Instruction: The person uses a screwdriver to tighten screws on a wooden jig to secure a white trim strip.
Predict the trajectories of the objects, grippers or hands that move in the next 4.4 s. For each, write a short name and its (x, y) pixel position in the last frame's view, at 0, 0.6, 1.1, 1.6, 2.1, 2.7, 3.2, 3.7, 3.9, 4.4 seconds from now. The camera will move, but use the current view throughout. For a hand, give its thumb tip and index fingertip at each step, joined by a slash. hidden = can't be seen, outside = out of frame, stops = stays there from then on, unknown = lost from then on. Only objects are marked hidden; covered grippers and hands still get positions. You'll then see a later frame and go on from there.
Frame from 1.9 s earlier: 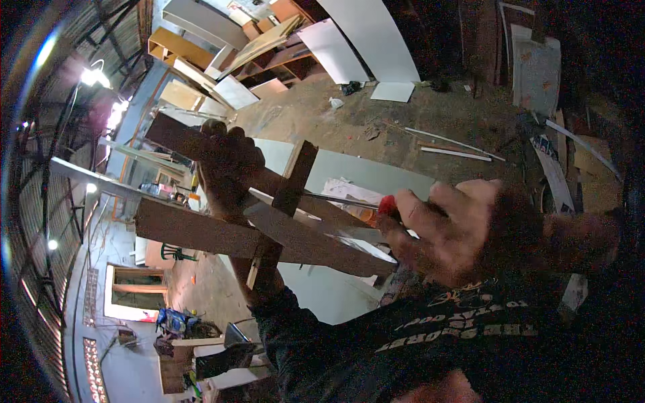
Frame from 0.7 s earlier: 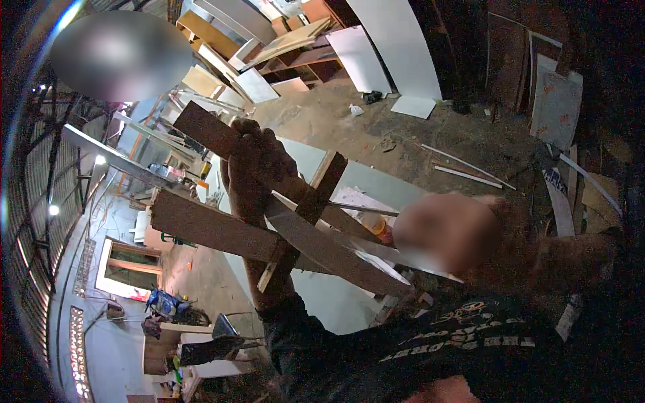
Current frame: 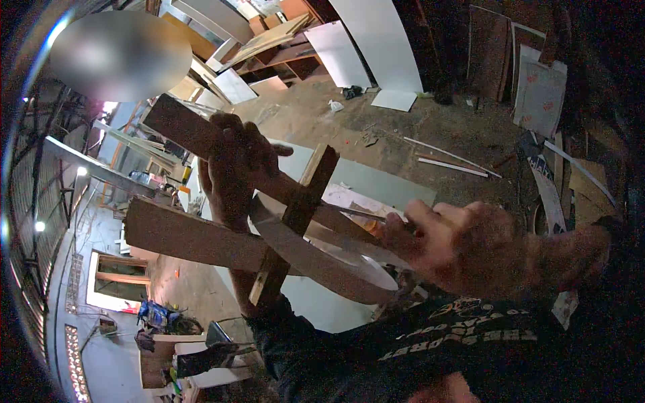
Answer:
screwdriver with red and black handle: (388, 220) (375, 240) (380, 187) (379, 195) (362, 228) (323, 327) (343, 232) (374, 204) (374, 210) (380, 207)
roll of white trim strip: (324, 254) (324, 254) (324, 254) (324, 254) (324, 254) (324, 254) (324, 254) (324, 254) (318, 344) (341, 384)
left hand: (224, 141)/(238, 126) (217, 159)/(234, 147) (219, 253)/(218, 244) (377, 397)/outside (366, 354)/(316, 385) (348, 356)/(324, 372) outside (389, 389)/(378, 392) (406, 378)/(396, 382) (404, 351)/(404, 348)
right hand: (408, 248)/(401, 224) (410, 256)/(388, 242) (381, 194)/(374, 191) (387, 196)/(380, 196) (374, 240)/(369, 240) (343, 342)/(323, 347) (351, 242)/(341, 245) (382, 209)/(369, 203) (389, 210)/(373, 206) (388, 203)/(372, 203)

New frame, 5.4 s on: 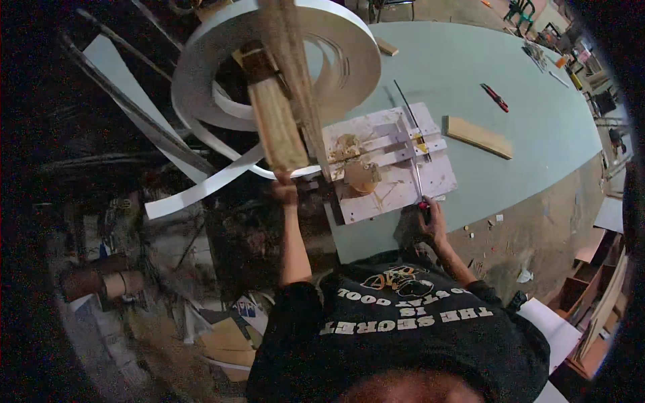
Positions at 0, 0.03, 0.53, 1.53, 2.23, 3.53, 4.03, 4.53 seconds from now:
screwdriver with red and black handle: (422, 200) (421, 200) (434, 200) hidden hidden hidden hidden (415, 226)
roll of white trim strip: (277, 65) (273, 67) (195, 163) (232, 140) (200, 133) (175, 125) (146, 145) (178, 130)
left hand: (282, 168)/(280, 168) (278, 169)/(279, 171) (270, 178)/(267, 170) (305, 189)/(300, 181) (287, 179)/(282, 173) (292, 168)/(279, 171) (283, 178)/(273, 179) (326, 159)/(323, 155)
right hand: (423, 214)/(426, 197) (423, 216)/(426, 197) (443, 217)/(445, 197) (352, 175)/(356, 169) (315, 189)/(308, 182) (375, 160)/(375, 163) (362, 160)/(362, 161) (380, 158)/(380, 155)

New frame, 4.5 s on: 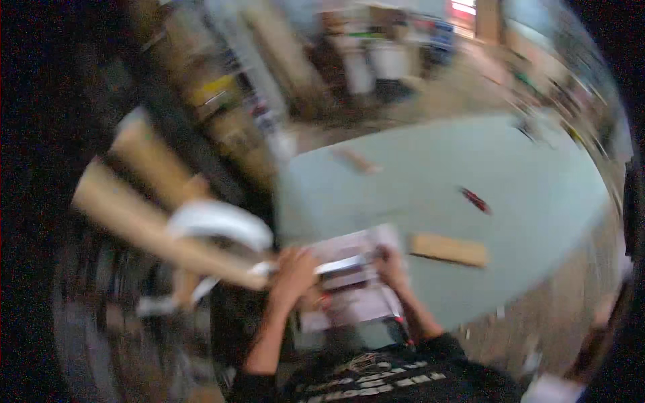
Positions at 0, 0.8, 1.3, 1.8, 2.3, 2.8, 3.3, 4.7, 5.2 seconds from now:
roll of white trim strip: (219, 232) (242, 221) (248, 222) (239, 230) (238, 223) (243, 226) (236, 221) (230, 229) (229, 237)
left hand: (319, 262)/(319, 258) (221, 275)/(182, 251) (231, 248)/(213, 238) (223, 277)/(218, 268) (227, 254)/(230, 250) (237, 251)/(236, 244) (241, 236)/(230, 219) (221, 243)/(225, 239) (188, 260)/(165, 220)
right hand: (372, 256)/(373, 253) (353, 241)/(356, 245) (315, 230)/(315, 222) (277, 252)/(290, 223) (277, 236)/(288, 208) (260, 234)/(270, 210) (243, 238)/(259, 212) (249, 224)/(258, 199) (244, 230)/(260, 206)

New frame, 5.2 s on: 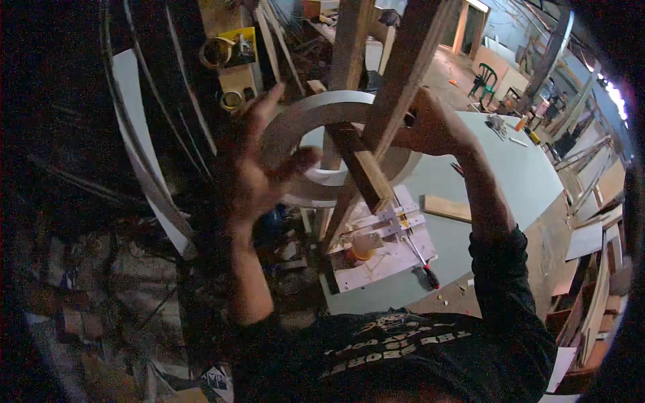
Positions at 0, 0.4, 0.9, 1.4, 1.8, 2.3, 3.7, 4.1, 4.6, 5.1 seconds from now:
roll of white trim strip: (338, 148) (342, 146) (339, 142) (293, 144) (219, 177) (213, 181) (255, 162) (263, 158) (261, 156) (266, 165)
left hand: (322, 151)/(280, 99) (289, 120)/(290, 121) (302, 164)/(294, 154) (278, 205)/(262, 196) (300, 259)/(290, 256) (284, 254)/(283, 241) (318, 246)/(315, 239) (315, 241)/(315, 234) (319, 245)/(318, 235) (301, 218)/(308, 215)
right hand: (381, 133)/(398, 115) (391, 151)/(394, 131) (392, 136)/(388, 112) (423, 195)/(413, 197) (371, 226)/(368, 223) (362, 231)/(361, 228) (363, 240)/(368, 232) (378, 234)/(379, 228) (374, 235)/(375, 230) (375, 231)/(378, 220)

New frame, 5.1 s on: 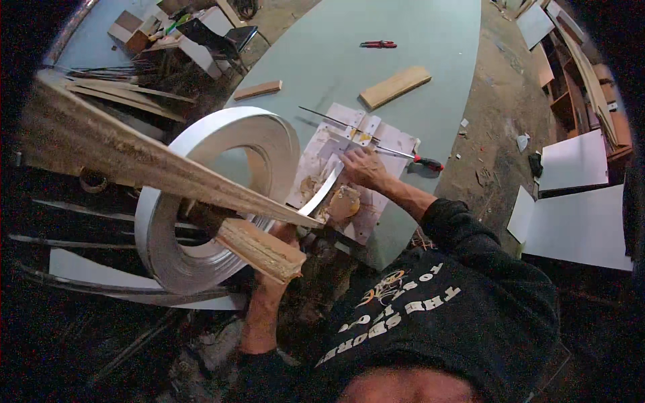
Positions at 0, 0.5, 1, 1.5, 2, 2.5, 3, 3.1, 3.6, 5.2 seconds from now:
roll of white trim strip: (217, 199) (221, 202) (218, 201) (198, 266) (198, 266) (218, 317) (214, 349) (219, 350) (219, 355) (192, 349)
left hand: (274, 226)/(277, 218) (256, 229)/(277, 218) (300, 235)/(287, 222) (375, 255)/(370, 244) (349, 187)/(339, 180) (325, 178)/(327, 178) (333, 177)/(335, 179) (334, 178)/(335, 180) (332, 189)/(344, 194) (337, 170)/(342, 172)
right hand: (348, 169)/(342, 157) (349, 162)/(345, 155) (351, 173)/(342, 162) (375, 151)/(370, 139) (363, 155)/(364, 143) (366, 158)/(368, 149) (365, 161)/(365, 145) (368, 161)/(366, 146) (367, 167)/(363, 153) (381, 159)/(386, 155)

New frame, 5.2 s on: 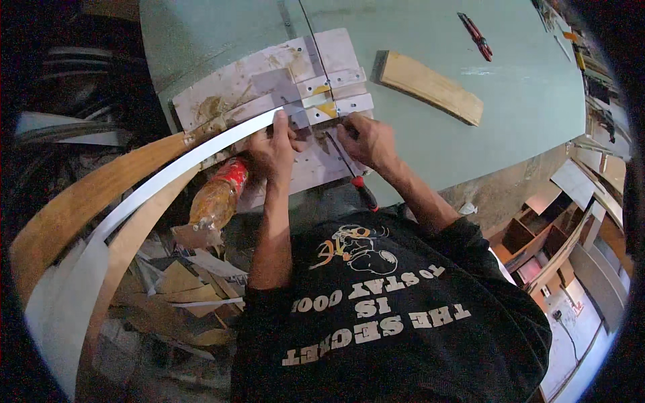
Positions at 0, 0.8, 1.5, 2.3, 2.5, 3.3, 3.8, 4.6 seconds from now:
screwdriver with red and black handle: (356, 177) (353, 174) (391, 165) (402, 112) (399, 110) (396, 99) stops
roll of white trim strip: (63, 317) (60, 228) (65, 169) (61, 150) (64, 154) (64, 131) (69, 115) (76, 106)
left hand: (280, 113)/(284, 117) (274, 109)/(284, 117) (277, 110)/(275, 110) (283, 108)/(274, 105) (289, 109)/(284, 109) (288, 108)/(276, 103) (289, 106)/(281, 103) (282, 107)/(271, 99)
right hand: (341, 130)/(348, 128) (362, 190)/(368, 176) (411, 183)/(408, 168) (430, 114)/(419, 110) (421, 118)/(412, 109) (419, 91)/(423, 79) (424, 91)/(426, 79) (426, 94)/(429, 73)

